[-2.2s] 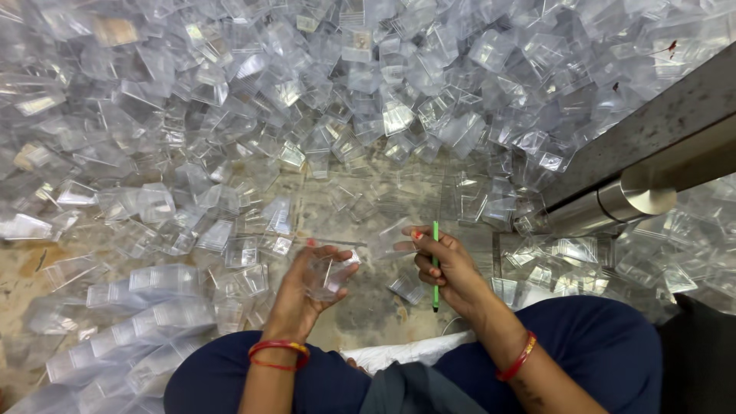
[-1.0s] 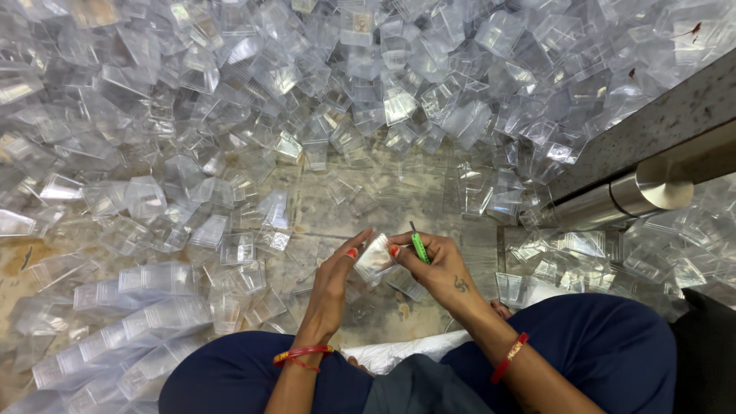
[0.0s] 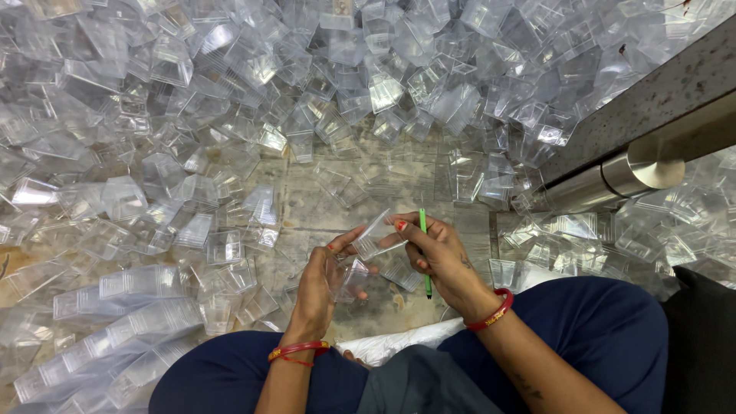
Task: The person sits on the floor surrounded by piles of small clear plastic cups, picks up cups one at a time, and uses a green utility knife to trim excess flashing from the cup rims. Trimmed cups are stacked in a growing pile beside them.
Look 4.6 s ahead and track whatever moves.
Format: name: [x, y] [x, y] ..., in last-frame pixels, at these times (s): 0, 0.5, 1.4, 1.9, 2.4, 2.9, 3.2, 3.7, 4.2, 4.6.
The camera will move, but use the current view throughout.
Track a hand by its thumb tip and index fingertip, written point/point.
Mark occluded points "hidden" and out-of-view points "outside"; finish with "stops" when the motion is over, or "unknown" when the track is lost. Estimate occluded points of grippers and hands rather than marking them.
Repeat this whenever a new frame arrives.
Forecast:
green utility knife: [424, 250] [423, 236] [467, 219] [471, 223] [430, 229] [413, 234] [411, 240] [402, 246] [406, 252] [422, 226]
stack of clear plastic cups: [348, 276] [359, 265] [337, 227] [351, 244] [340, 256] [359, 264] [370, 265] [369, 270] [376, 275] [364, 263]
clear plastic cup: [379, 237] [377, 238] [431, 189] [431, 197] [379, 230] [374, 248] [381, 250] [373, 261] [381, 265] hidden
left hand: [327, 246]/[365, 229] [350, 245]/[364, 220] [363, 236]/[340, 202] [360, 260]/[349, 220] [337, 252]/[341, 232] [382, 267]/[370, 235] [372, 252]/[372, 229] [364, 252]/[372, 228] [365, 253]/[378, 230] [350, 233]/[367, 228]
right hand: [404, 224]/[390, 222] [391, 235]/[387, 225] [447, 194]/[446, 182] [448, 202]/[444, 188] [405, 221]/[390, 216] [390, 242]/[378, 235] [390, 245]/[377, 240] [382, 252]/[367, 248] [386, 259]/[371, 253] [419, 209]/[395, 208]

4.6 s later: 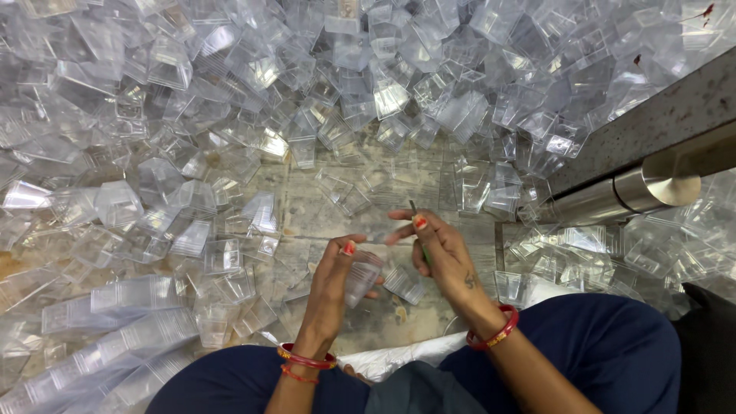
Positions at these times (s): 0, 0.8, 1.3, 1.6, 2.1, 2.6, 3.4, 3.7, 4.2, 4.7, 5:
green utility knife: [422, 239] [386, 273] [389, 286] [393, 275] [402, 256] [392, 264] [390, 267] [474, 171] [469, 182] [431, 210] [422, 206]
stack of clear plastic cups: [361, 276] [354, 291] [347, 282] [361, 259] [374, 273] [375, 280] [338, 264] [326, 235] [348, 226] [381, 249] [375, 244]
clear plastic cup: [471, 187] [471, 187] [471, 187] [471, 187] [471, 187] [471, 187] [471, 187] [465, 190] [457, 193] [394, 222] [385, 214]
left hand: [347, 245]/[365, 239] [326, 244]/[359, 270] [310, 239]/[350, 254] [373, 263]/[363, 224] [385, 296]/[379, 243] [391, 301]/[379, 251] [359, 258]/[345, 237] [302, 202]/[329, 202] [329, 190]/[354, 192] [393, 235]/[385, 229] [386, 230]/[381, 222]
right hand: [419, 222]/[393, 219] [360, 318]/[386, 283] [364, 295]/[388, 303] [404, 238]/[401, 263] [372, 298]/[401, 258] [367, 303]/[385, 257] [372, 273]/[393, 276] [455, 185]/[467, 180] [461, 208]/[470, 172] [410, 218]/[404, 226] [406, 213]/[391, 214]

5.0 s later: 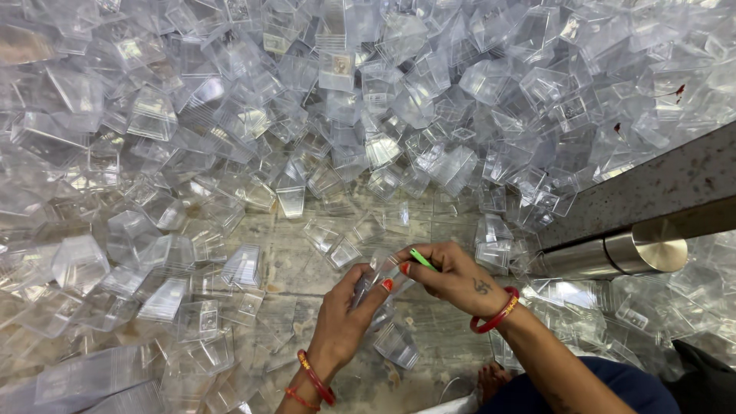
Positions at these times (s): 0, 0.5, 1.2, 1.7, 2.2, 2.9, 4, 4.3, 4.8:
green utility knife: [422, 260] [424, 272] [399, 226] [362, 231] [362, 241] [396, 224] [400, 211] [366, 210] [393, 213]
stack of clear plastic cups: [373, 299] [376, 305] [317, 283] [303, 283] [327, 295] [341, 286] [330, 285] [331, 286] [339, 291]
clear plastic cup: [385, 270] [383, 287] hidden hidden hidden hidden hidden hidden hidden
clear plastic cup: [345, 254] [345, 254] [351, 236] hidden hidden hidden hidden hidden hidden
clear plastic cup: [322, 238] [322, 238] [322, 238] [323, 237] [331, 261] hidden hidden hidden hidden
clear plastic cup: [397, 215] [397, 215] [397, 215] [397, 215] [397, 215] [356, 243] hidden hidden hidden
clear plastic cup: hidden hidden hidden hidden hidden hidden hidden [333, 216] [355, 237]
left hand: [385, 285]/[377, 274] [369, 267]/[392, 260] [290, 254]/[311, 248] [280, 255]/[299, 251] [312, 265]/[323, 253] [344, 264]/[328, 247] [324, 255]/[333, 248] [319, 255]/[331, 244] [315, 257]/[336, 248]
right hand: [406, 267]/[389, 267] [404, 271]/[384, 275] [377, 230]/[370, 226] [338, 225]/[341, 241] [343, 261]/[337, 258] [371, 235]/[365, 229] [365, 203]/[367, 207] [338, 203]/[336, 210] [372, 218]/[368, 223]

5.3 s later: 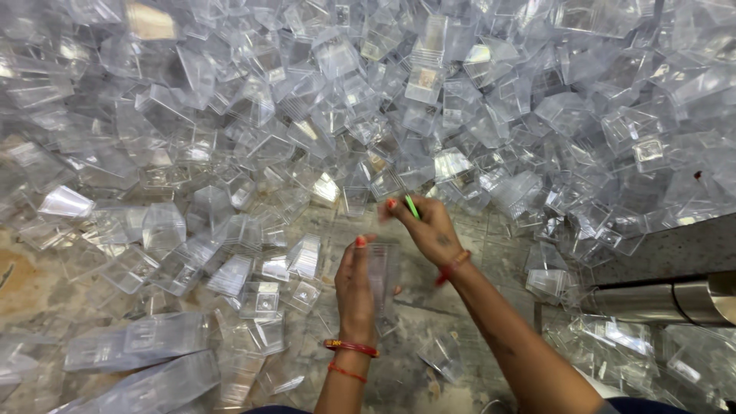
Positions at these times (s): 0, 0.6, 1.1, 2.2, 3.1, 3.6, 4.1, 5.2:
green utility knife: [412, 207] [407, 224] [534, 262] [483, 255] [473, 267] [472, 278] [472, 265] [468, 278]
stack of clear plastic cups: [377, 276] [373, 285] [422, 316] [424, 312] [421, 329] [421, 313] [416, 295] [413, 284]
clear plastic cup: hidden [385, 229] [470, 258] [449, 261] [442, 280] [433, 262] [435, 253] [434, 264]
left hand: [359, 244]/[375, 240] [357, 250]/[375, 249] [422, 265]/[439, 269] [429, 265]/[439, 265] [410, 274]/[438, 280] [410, 260]/[434, 263] [426, 267]/[426, 244] [442, 294]/[412, 248]
right hand: [390, 202]/[381, 206] [387, 231]/[391, 223] [498, 262]/[489, 247] [453, 264]/[441, 255] [448, 315]/[477, 279] [448, 283]/[471, 298] [456, 271]/[460, 281] [439, 298]/[446, 300]

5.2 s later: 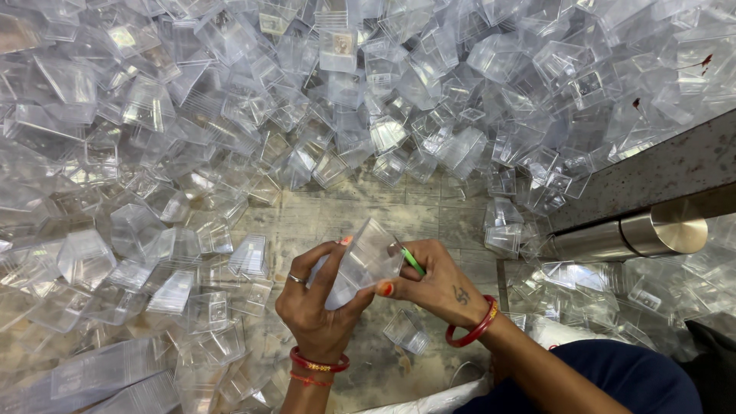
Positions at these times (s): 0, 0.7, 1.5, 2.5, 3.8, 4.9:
green utility knife: [411, 260] [399, 260] [398, 262] [444, 223] [419, 157] [442, 242]
stack of clear plastic cups: [348, 279] [336, 276] [333, 275] [350, 286] [336, 276] [374, 287]
clear plastic cup: hidden hidden hidden hidden [339, 139] [414, 253]
left hand: [380, 283]/[342, 244] [371, 274]/[336, 244] [366, 266]/[336, 237] [366, 258]/[354, 246] [292, 244]/[331, 230] [395, 274]/[389, 255]
right hand: [381, 286]/[393, 284] [368, 272]/[387, 273] [374, 269]/[378, 269] [420, 220]/[406, 234] [363, 165]/[345, 159] [418, 245]/[406, 236]

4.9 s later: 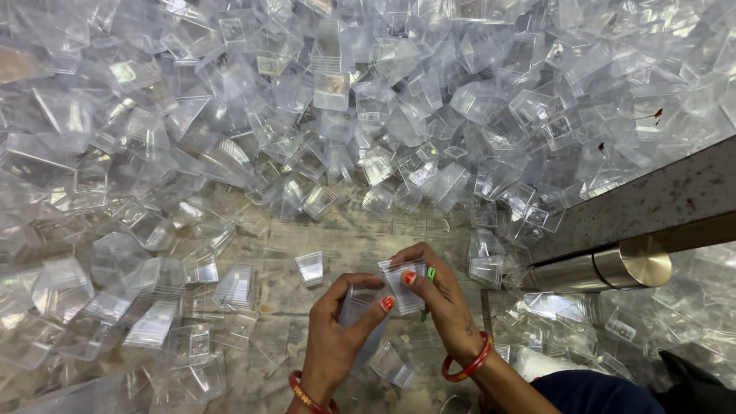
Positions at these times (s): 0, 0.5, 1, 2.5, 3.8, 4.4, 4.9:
green utility knife: [431, 274] [434, 273] [416, 286] [423, 268] [404, 285] [400, 314] [415, 211]
stack of clear plastic cups: [363, 319] [364, 320] [379, 312] [359, 319] [357, 310] [351, 305] [326, 310]
clear plastic cup: [404, 284] [405, 287] [386, 287] hidden hidden hidden hidden
left hand: [385, 305]/[378, 286] [389, 309]/[379, 284] [402, 315]/[370, 256] [331, 279]/[356, 264] [347, 291]/[345, 255] [350, 301]/[338, 262] [295, 278]/[305, 257]
right hand: [408, 277]/[396, 267] [416, 274]/[399, 271] [399, 286]/[388, 280] [412, 240]/[390, 247] [371, 315]/[410, 303] [370, 317]/[386, 316] [377, 211]/[384, 200]

